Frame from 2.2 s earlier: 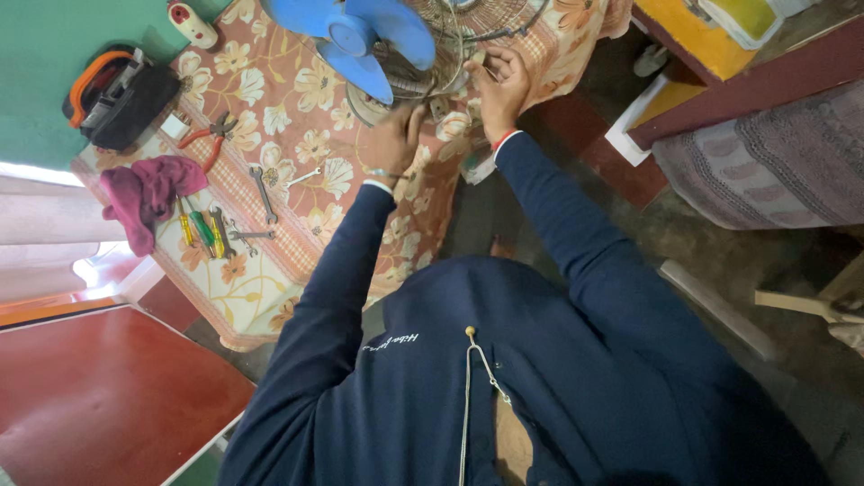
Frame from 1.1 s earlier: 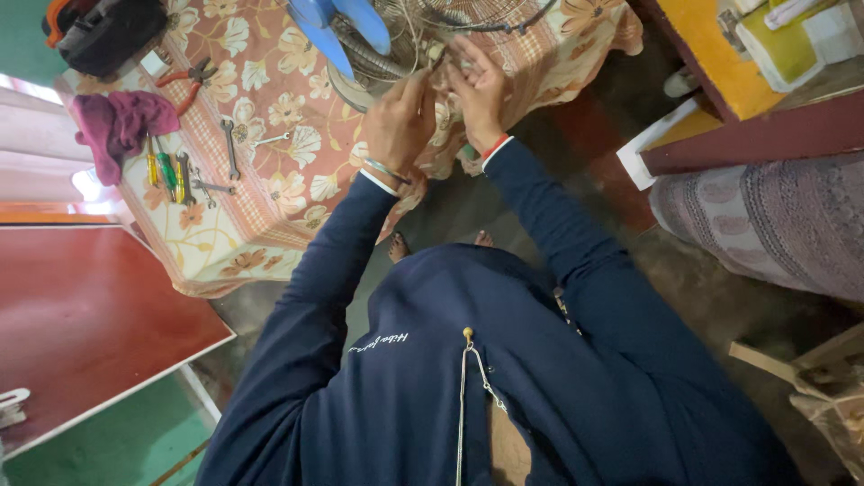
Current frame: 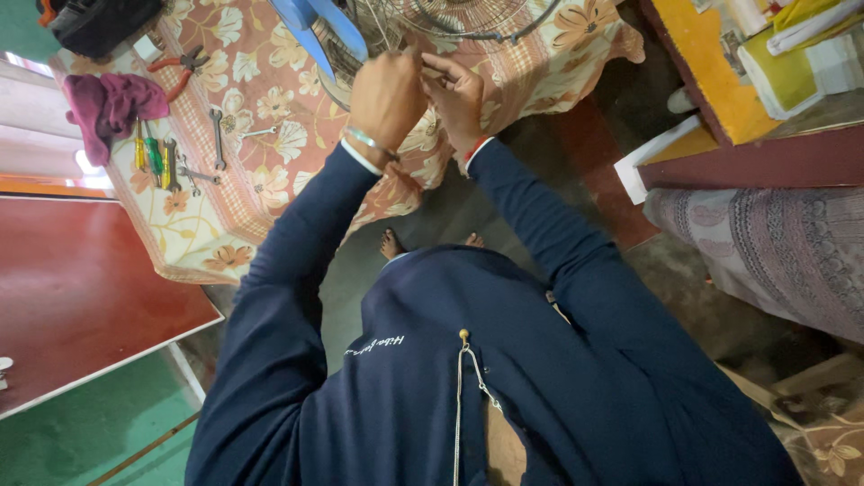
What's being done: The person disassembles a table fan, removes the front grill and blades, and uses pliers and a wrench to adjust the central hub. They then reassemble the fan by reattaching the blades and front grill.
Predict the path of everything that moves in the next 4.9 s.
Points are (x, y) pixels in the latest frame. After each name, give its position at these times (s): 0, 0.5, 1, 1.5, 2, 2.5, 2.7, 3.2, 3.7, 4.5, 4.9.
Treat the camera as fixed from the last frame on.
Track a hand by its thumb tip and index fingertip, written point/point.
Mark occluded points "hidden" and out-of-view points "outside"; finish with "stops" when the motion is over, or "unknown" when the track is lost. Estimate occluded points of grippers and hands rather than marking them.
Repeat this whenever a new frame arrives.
table fan with blue blades: (348, 30) (330, 32) (340, 42) (332, 53) (342, 39) (348, 23) (347, 27) (309, 38) (272, 39) stops
small shiny silver wrench: (258, 132) (258, 132) (258, 132) (258, 132) (258, 132) (258, 132) (258, 132) (258, 132) (258, 132) (265, 128) (278, 157)
dark open-ended wrench: hidden hidden (414, 75) hidden hidden hidden hidden hidden (273, 172) (280, 171) (284, 171)
left hand: (416, 76)/(411, 65) (442, 33)/(444, 11) (410, 99)/(414, 82) (442, 79)/(437, 53) (455, 61)/(449, 41) (483, 47)/(482, 26) (483, 47)/(485, 20) (373, 105)/(375, 93) (258, 155)/(264, 156) (261, 169)/(268, 168) (298, 168)/(295, 158)
right hand: (420, 73)/(421, 54) (431, 74)/(430, 65) (439, 70)/(439, 50) (444, 74)/(447, 71) (462, 68)/(465, 72) (475, 67)/(478, 55) (472, 72)/(477, 59) (397, 116)/(404, 106) (286, 135)/(282, 124) (291, 127)/(289, 121) (300, 146)/(299, 127)

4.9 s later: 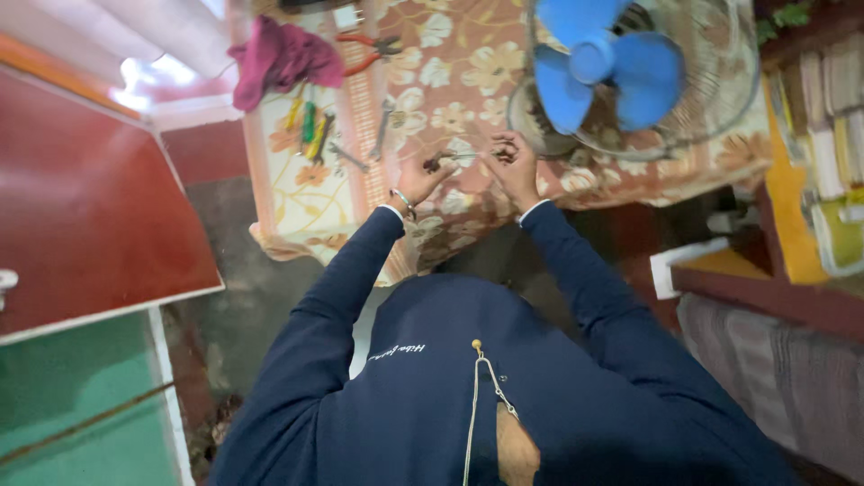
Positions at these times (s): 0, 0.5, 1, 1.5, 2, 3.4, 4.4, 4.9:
table fan with blue blades: (601, 74) (601, 74) (638, 131) (646, 127) (647, 121) (676, 122) stops
small shiny silver wrench: (466, 155) (604, 183) (698, 189) hidden hidden (738, 170) (805, 175) (792, 176)
dark open-ended wrench: (432, 163) (549, 173) (684, 200) (691, 197) (711, 199) (673, 162) (698, 165) (695, 164)
left hand: (453, 168)/(446, 156) (580, 174)/(577, 175) (688, 199)/(704, 186) (691, 198)/(709, 180) (710, 198)/(727, 182) (703, 159)/(706, 161) (751, 172)/(756, 151) (744, 169)/(750, 149)
right hand: (482, 154)/(491, 137) (611, 189)/(626, 175) (657, 188)/(671, 166) (674, 179)/(671, 162) (672, 175)/(673, 160) (722, 170)/(741, 147) (820, 197)/(820, 156) (796, 200)/(798, 176)

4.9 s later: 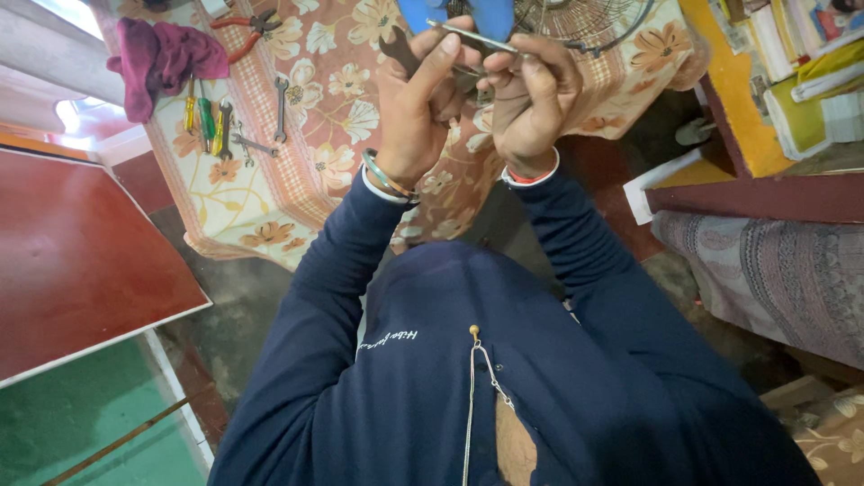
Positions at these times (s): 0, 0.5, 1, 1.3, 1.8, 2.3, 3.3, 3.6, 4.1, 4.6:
table fan with blue blades: (459, 14) (459, 14) (459, 14) (459, 14) (459, 14) (459, 14) (418, 40) (456, 41) (453, 26) (451, 5)
small shiny silver wrench: (478, 38) (459, 62) (460, 47) (466, 55) (479, 63) (529, 124) (482, 78) hidden hidden hidden
dark open-ended wrench: (409, 58) (402, 65) (397, 66) (400, 68) (417, 73) (432, 85) (454, 103) (417, 39) (393, 3) outside
left hand: (446, 47)/(461, 25) (440, 60)/(456, 39) (441, 61)/(451, 35) (444, 65)/(454, 44) (456, 73)/(465, 53) (516, 135)/(530, 108) (477, 88)/(475, 76) (441, 28)/(444, 31) outside/(411, 11) outside
right hand: (535, 60)/(522, 36) (509, 73)/(509, 44) (504, 65)/(513, 36) (497, 73)/(513, 42) (506, 79)/(521, 59) (536, 128)/(546, 121) (469, 85)/(458, 71) (465, 48)/(451, 44) outside outside

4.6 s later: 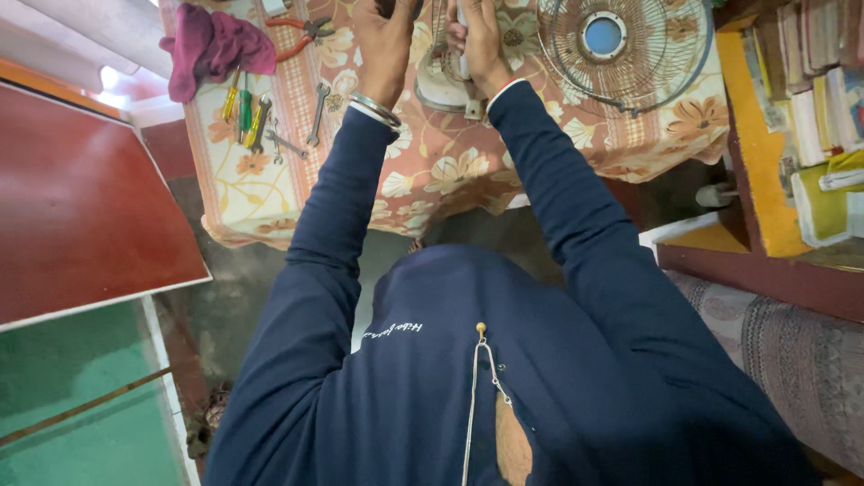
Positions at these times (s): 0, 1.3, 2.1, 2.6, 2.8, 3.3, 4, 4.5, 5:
table fan with blue blades: (445, 57) (453, 57) (454, 50) (481, 47) (489, 59) (510, 72) (511, 85) (495, 83) (503, 65)
dark open-ended wrench: (386, 8) (430, 15) outside (444, 82) (381, 82) (354, 103) (371, 102) (509, 116) (563, 92)
left hand: outside/(406, 22) (447, 6)/(439, 19) outside (459, 69)/(463, 69) (398, 68)/(408, 75) (346, 76)/(360, 74) (367, 95)/(371, 90) (505, 123)/(505, 116) (554, 101)/(543, 101)
right hand: outside/(455, 13) outside/(469, 10) outside/(472, 17) (537, 46)/(510, 66) (562, 78)/(535, 83) (593, 123)/(583, 101) (589, 116)/(586, 98) (562, 97)/(541, 88) (561, 92)/(549, 77)

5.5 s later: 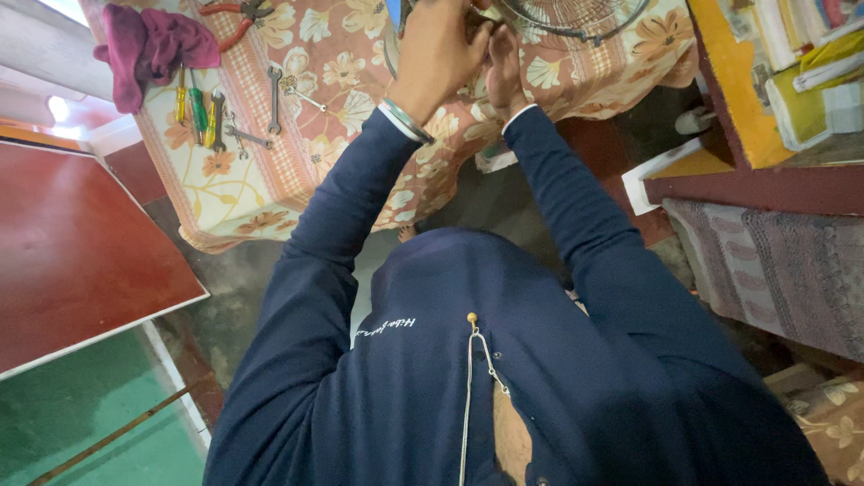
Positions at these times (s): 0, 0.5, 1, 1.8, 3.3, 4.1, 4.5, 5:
table fan with blue blades: (402, 24) (462, 20) (425, 15) (436, 21) (441, 47) (445, 43) (442, 39) (459, 19)
dark open-ended wrench: (479, 20) hidden hidden hidden (503, 105) (503, 89) (503, 83) (520, 86)
left hand: (487, 24)/(473, 13) outside/(461, 4) (482, 42)/(472, 46) (491, 72)/(487, 61) (500, 121)/(497, 106) (525, 112)/(514, 89) (366, 112)/(350, 99) (238, 68)/(224, 43)
right hand: (501, 38)/(480, 25) (510, 33)/(479, 36) (509, 35)/(480, 32) (497, 60)/(492, 40) (513, 99)/(513, 81) (515, 97)/(501, 75) (526, 74)/(504, 61) (543, 88)/(538, 61)

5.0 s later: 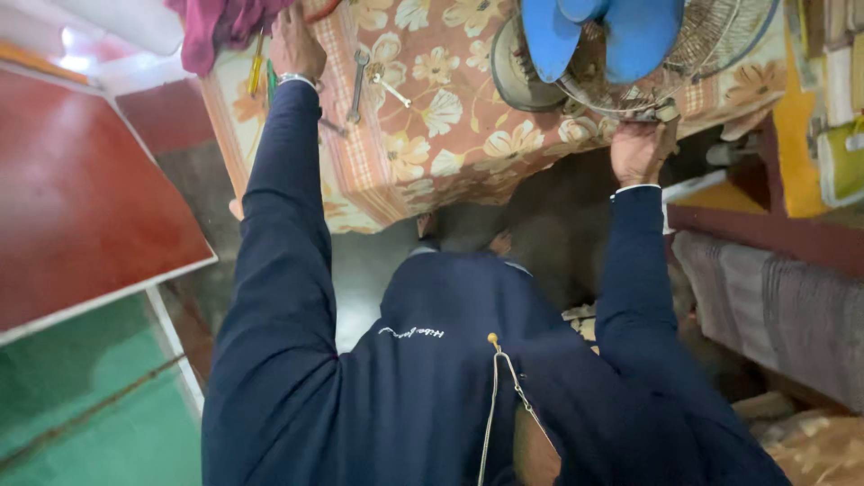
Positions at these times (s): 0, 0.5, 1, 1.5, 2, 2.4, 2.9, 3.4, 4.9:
table fan with blue blades: (587, 38) (582, 65) (551, 65) (573, 70) (576, 70) (593, 72) (618, 55) (596, 52) (582, 56)
dark open-ended wrench: (637, 119) (656, 134) (641, 143) (635, 150) (636, 149) (643, 152) (643, 145) (643, 139) hidden
orange-handled pliers: (321, 11) (341, 34) (486, 172) (634, 141) (644, 140) (654, 138) (673, 141) (652, 118) (649, 134)
left hand: (309, 38)/(298, 7) (334, 33)/(321, 19) (474, 171)/(477, 177) (602, 146)/(598, 128) (611, 144)/(602, 129) (619, 140)/(600, 137) (644, 120)/(628, 126) (615, 140)/(627, 131) (625, 138)/(606, 143)
right hand: (667, 127)/(660, 97) (675, 137)/(666, 118) (652, 123)/(637, 110) (648, 128)/(632, 113) (651, 125)/(631, 110) (661, 131)/(636, 116) (662, 124)/(637, 108) (659, 114)/(639, 99) (665, 110)/(646, 99)

